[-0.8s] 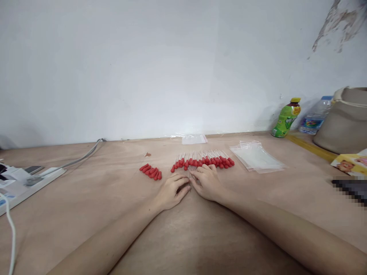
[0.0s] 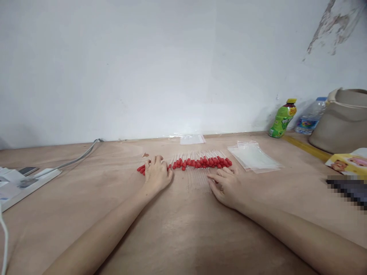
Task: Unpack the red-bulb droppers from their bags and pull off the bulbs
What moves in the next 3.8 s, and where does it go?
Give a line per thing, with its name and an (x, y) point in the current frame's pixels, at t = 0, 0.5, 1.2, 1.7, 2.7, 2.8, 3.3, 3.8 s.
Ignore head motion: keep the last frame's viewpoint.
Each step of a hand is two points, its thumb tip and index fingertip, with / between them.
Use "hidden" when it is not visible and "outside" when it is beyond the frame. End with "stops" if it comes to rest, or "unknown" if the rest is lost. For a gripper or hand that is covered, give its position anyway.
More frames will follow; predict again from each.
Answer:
red rubber bulb: (170, 167) (185, 189) (190, 197) (190, 199) (191, 203) (179, 198) (153, 164) (140, 166)
clear glass dropper tube: (173, 159) (199, 186) (196, 196) (196, 200) (199, 203) (208, 189) (215, 173) (213, 174)
left hand: (170, 168)/(167, 169) (178, 190)/(182, 188) (191, 200)/(196, 195) (192, 203)/(198, 199) (189, 206)/(194, 205) (181, 199)/(186, 200) (153, 168)/(157, 163) (147, 166)/(146, 166)
right hand: (212, 180)/(208, 179) (207, 192)/(201, 176) (199, 199)/(193, 193) (201, 202)/(196, 201) (209, 205)/(201, 201) (215, 193)/(208, 192) (221, 176)/(218, 173) (216, 176)/(215, 177)

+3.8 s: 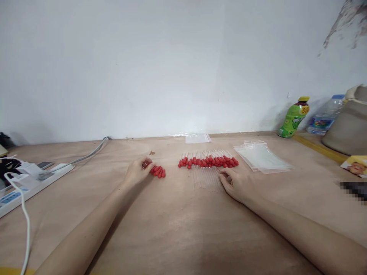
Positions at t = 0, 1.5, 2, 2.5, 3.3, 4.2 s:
red rubber bulb: hidden (188, 177) (195, 189) (197, 192) hidden (185, 186)
clear glass dropper tube: hidden (203, 171) (206, 189) (203, 192) (202, 193) (219, 174)
left hand: (153, 163)/(152, 163) (184, 180)/(183, 181) (191, 194)/(191, 191) (199, 196)/(203, 190) (197, 196)/(203, 193) (184, 186)/(187, 183)
right hand: (222, 175)/(221, 176) (218, 180)/(216, 163) (211, 189)/(205, 186) (208, 193)/(201, 188) (208, 195)/(201, 194) (225, 178)/(220, 176)

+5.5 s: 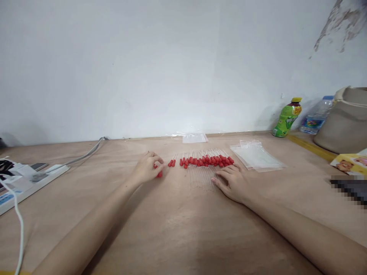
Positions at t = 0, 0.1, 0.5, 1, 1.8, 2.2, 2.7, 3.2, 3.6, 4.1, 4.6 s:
red rubber bulb: (170, 163) (170, 163) (171, 161) (186, 184) (192, 191) (193, 194) (194, 198) (192, 198) (167, 161) (147, 156) hidden
clear glass dropper tube: (174, 155) (174, 155) (174, 154) (199, 177) (198, 189) (199, 192) (199, 197) (200, 197) (218, 169) stops
left hand: (164, 164)/(162, 164) (167, 164)/(165, 164) (170, 164)/(168, 165) (178, 184)/(182, 179) (193, 197)/(198, 185) (195, 197)/(200, 189) (193, 199)/(198, 196) (189, 198)/(194, 195) (165, 166)/(170, 159) (147, 158)/(143, 155) (145, 158)/(145, 162)
right hand: (214, 178)/(215, 176) (215, 176)/(216, 175) (219, 172)/(217, 172) (213, 183)/(211, 166) (204, 191)/(199, 190) (203, 196)/(196, 188) (205, 198)/(197, 195) (213, 197)/(205, 193) (225, 171)/(222, 170) (223, 170)/(221, 172) (222, 172)/(217, 170)

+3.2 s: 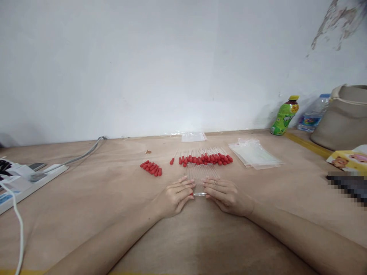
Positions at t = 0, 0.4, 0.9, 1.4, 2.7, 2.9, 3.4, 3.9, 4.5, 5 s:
red rubber bulb: (191, 195) (166, 160) (146, 155) hidden (159, 147) (153, 148) (139, 163) stops
clear glass dropper tube: (200, 194) (217, 167) (218, 168) (218, 170) hidden hidden hidden hidden hidden hidden
red rubber bulb: (172, 161) (172, 161) (172, 161) (172, 161) (172, 161) (172, 158) (186, 185) (191, 188) hidden hidden
clear glass dropper tube: (175, 153) (175, 153) (175, 153) (175, 153) (175, 153) (176, 152) (200, 184) (198, 187) (197, 190) (197, 191)
left hand: (189, 196)/(194, 193) (165, 165)/(169, 158) (147, 158)/(143, 154) (145, 158)/(145, 162) (176, 160)/(169, 162) (173, 158)/(169, 161) (186, 187)/(183, 186) (194, 193)/(197, 183) (194, 193)/(198, 190) (192, 193)/(195, 193)
right hand: (212, 194)/(204, 191) (224, 169)/(221, 168) (222, 168)/(220, 170) (221, 170)/(216, 168) (219, 170)/(217, 172) (220, 168)/(218, 170) (208, 189)/(201, 176) (204, 188)/(201, 188) (203, 191)/(198, 192) (204, 192)/(199, 193)

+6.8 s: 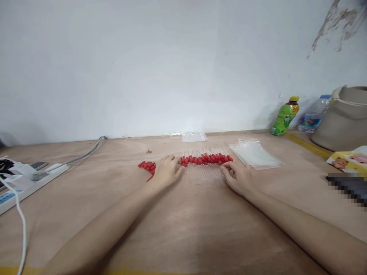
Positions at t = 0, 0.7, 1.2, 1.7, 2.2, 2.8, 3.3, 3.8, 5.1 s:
red rubber bulb: (181, 160) (178, 158) (191, 186) (193, 192) (193, 192) (193, 193) (192, 194) (193, 192) (157, 166)
clear glass dropper tube: hidden (180, 151) (202, 184) (199, 190) (198, 191) (197, 193) (197, 194) (198, 191) (217, 167)
left hand: (183, 166)/(179, 166) (180, 161)/(177, 166) (185, 191)/(186, 189) (195, 197)/(199, 186) (194, 194)/(198, 188) (193, 196)/(197, 193) (192, 196)/(198, 197) (194, 196)/(198, 187) (158, 169)/(160, 170)
right hand: (224, 167)/(222, 169) (225, 165)/(224, 169) (206, 191)/(199, 179) (202, 192)/(196, 187) (201, 193)/(196, 191) (202, 195)/(200, 196) (202, 197)/(199, 195) (204, 194)/(197, 189) (224, 171)/(220, 169)

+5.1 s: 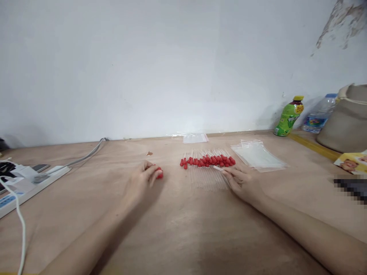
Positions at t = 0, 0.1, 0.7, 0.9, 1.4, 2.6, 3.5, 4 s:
red rubber bulb: (158, 169) (142, 173) (146, 182) (146, 182) hidden (146, 182) stops
clear glass dropper tube: (220, 170) (223, 165) (228, 169) (228, 171) hidden hidden hidden hidden
glass dropper with red bulb: hidden hidden hidden hidden hidden (189, 168) (199, 197) (198, 198)
left hand: (158, 172)/(160, 173) (149, 173)/(149, 180) (153, 179)/(149, 181) (152, 177)/(148, 181) (161, 168)/(157, 172) (177, 174)/(177, 176) (196, 202)/(201, 192) (196, 202)/(199, 196)
right hand: (227, 173)/(222, 171) (229, 170)/(225, 167) (235, 174)/(232, 169) (234, 174)/(231, 171) (231, 175)/(229, 175) (225, 175)/(223, 164) (205, 197)/(196, 194) (203, 200)/(196, 195)

